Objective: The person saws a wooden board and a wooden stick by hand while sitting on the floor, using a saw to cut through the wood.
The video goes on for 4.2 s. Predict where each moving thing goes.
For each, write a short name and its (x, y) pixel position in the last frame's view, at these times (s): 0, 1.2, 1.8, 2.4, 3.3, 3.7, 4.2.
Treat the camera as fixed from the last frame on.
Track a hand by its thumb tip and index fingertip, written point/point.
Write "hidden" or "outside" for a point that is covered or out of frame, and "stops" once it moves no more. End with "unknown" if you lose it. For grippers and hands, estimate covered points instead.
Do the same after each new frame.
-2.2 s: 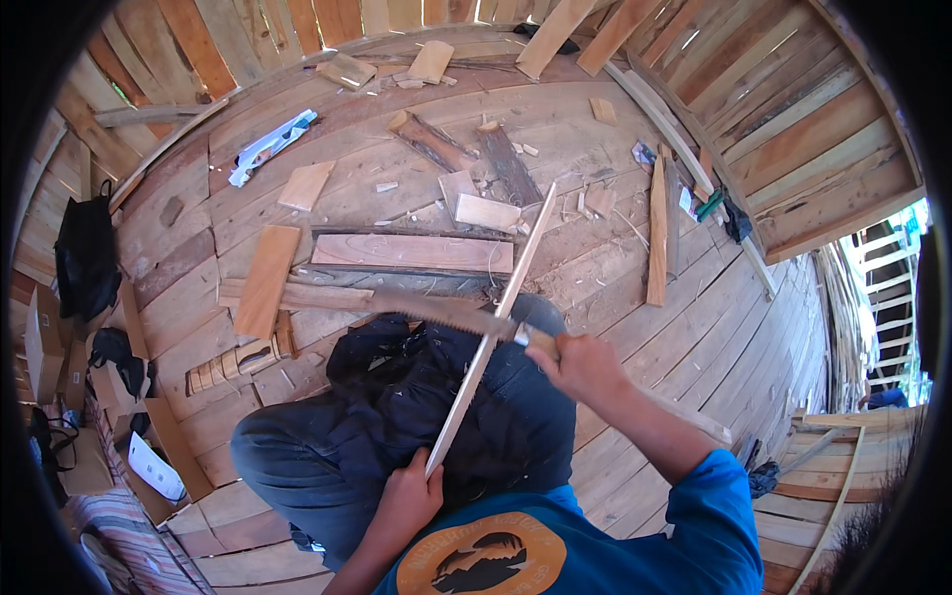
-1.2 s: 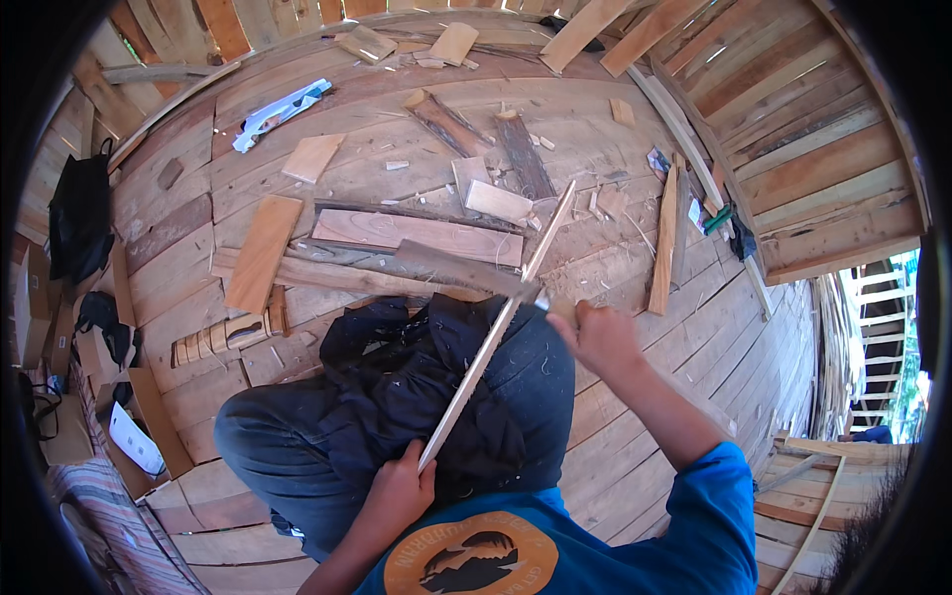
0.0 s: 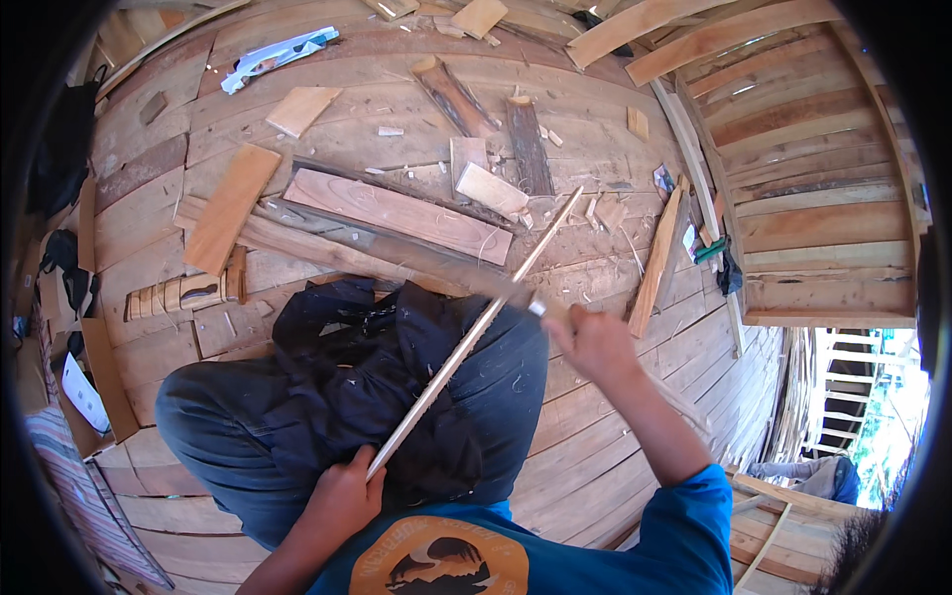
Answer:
long thin wooden board: (479, 327) (493, 352) (486, 355) (481, 351) (480, 353) (477, 354) (472, 351)
long-handled hand saw: (540, 309) (620, 335) (503, 404) (545, 358) (522, 372) (530, 361) (531, 338)
left hand: (382, 474)/(371, 463) (381, 488)/(362, 462) (372, 479)/(354, 448) (369, 480)/(359, 449) stops
right hand: (554, 311)/(582, 323) (620, 328)/(609, 338) (513, 419)/(535, 426) (544, 378)/(568, 388) (537, 384)/(565, 389) (533, 375)/(562, 380) (528, 369)/(564, 374)

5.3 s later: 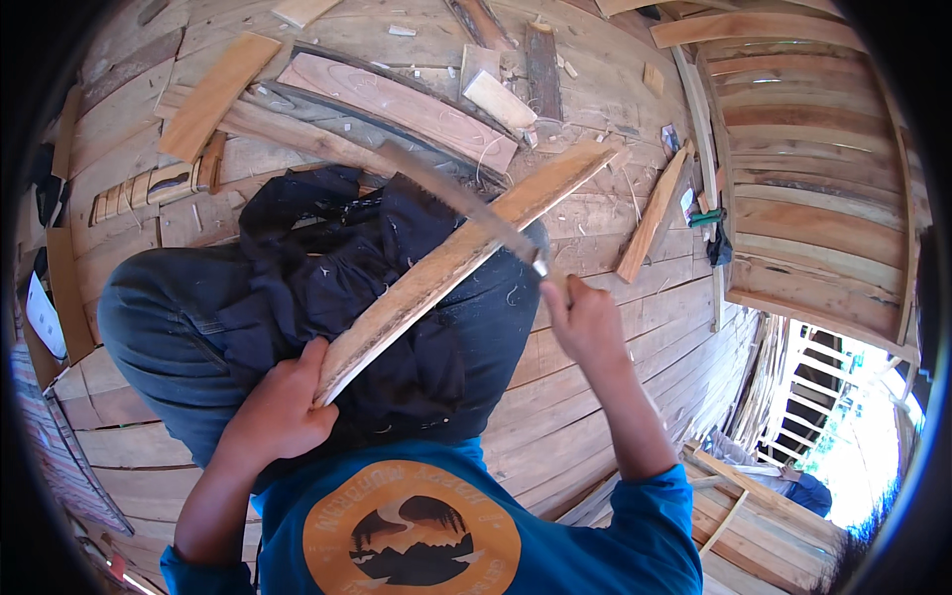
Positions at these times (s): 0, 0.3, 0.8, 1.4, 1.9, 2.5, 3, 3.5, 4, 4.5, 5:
long thin wooden board: (461, 256) (461, 255) (455, 270) (428, 251) (474, 196) (432, 303) (431, 302) (436, 301) (440, 304) (431, 278) (436, 293)
long-handled hand saw: (540, 268) (596, 226) (619, 217) (667, 290) (592, 263) (555, 296) (588, 279) (588, 266) (642, 255) (604, 286) (628, 260)
left hand: (326, 404)/(322, 356) (324, 404)/(324, 355) (323, 406)/(336, 369) (288, 450)/(318, 413) (319, 440)/(354, 393) (267, 461)/(284, 436) (274, 456)/(283, 431) (273, 460)/(286, 435) (272, 462)/(284, 440) (270, 449)/(292, 412) (263, 458)/(275, 425)
right hand: (557, 271)/(579, 293) (589, 245)/(604, 272) (611, 230)/(602, 256) (658, 284)/(645, 301) (585, 268)/(561, 287) (561, 311)/(570, 334) (591, 293)/(593, 322) (592, 283)/(597, 310) (629, 272)/(625, 302) (598, 289)/(574, 314) (630, 270)/(610, 302)

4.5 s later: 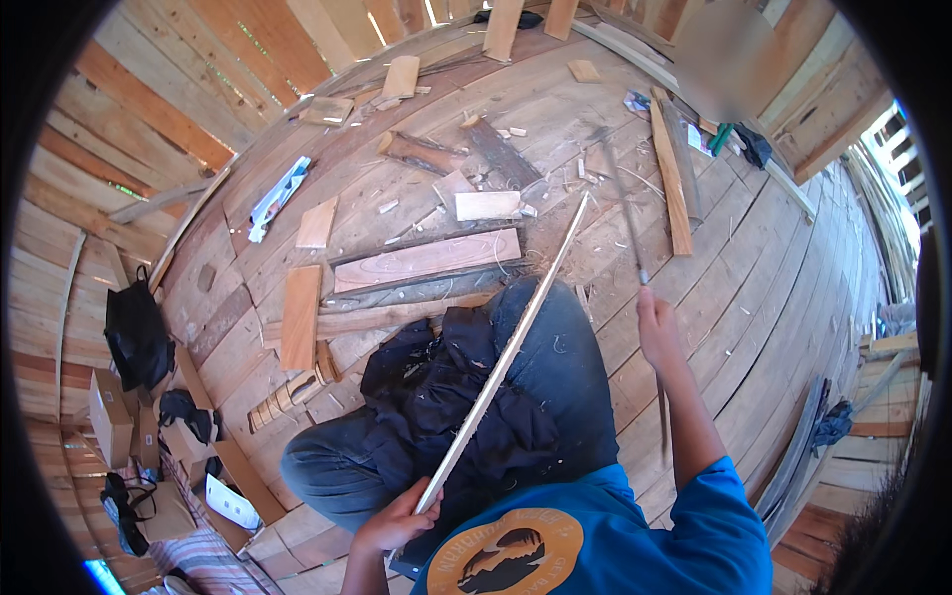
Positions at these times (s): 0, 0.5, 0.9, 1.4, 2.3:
long thin wooden board: (503, 364) (519, 372) (536, 386) (317, 314) (408, 444)
long-handled hand saw: (644, 283) (647, 248) (641, 280) (604, 283) (599, 296)
left hand: (430, 525)/(442, 497) (432, 537)/(436, 512) (441, 538)/(453, 512) (455, 434)/(446, 396) (563, 501)/(554, 464)
right hand: (636, 290)/(639, 321) (650, 256)/(664, 289) (638, 276)/(633, 305) (589, 301)/(600, 318) (583, 356)/(572, 335)

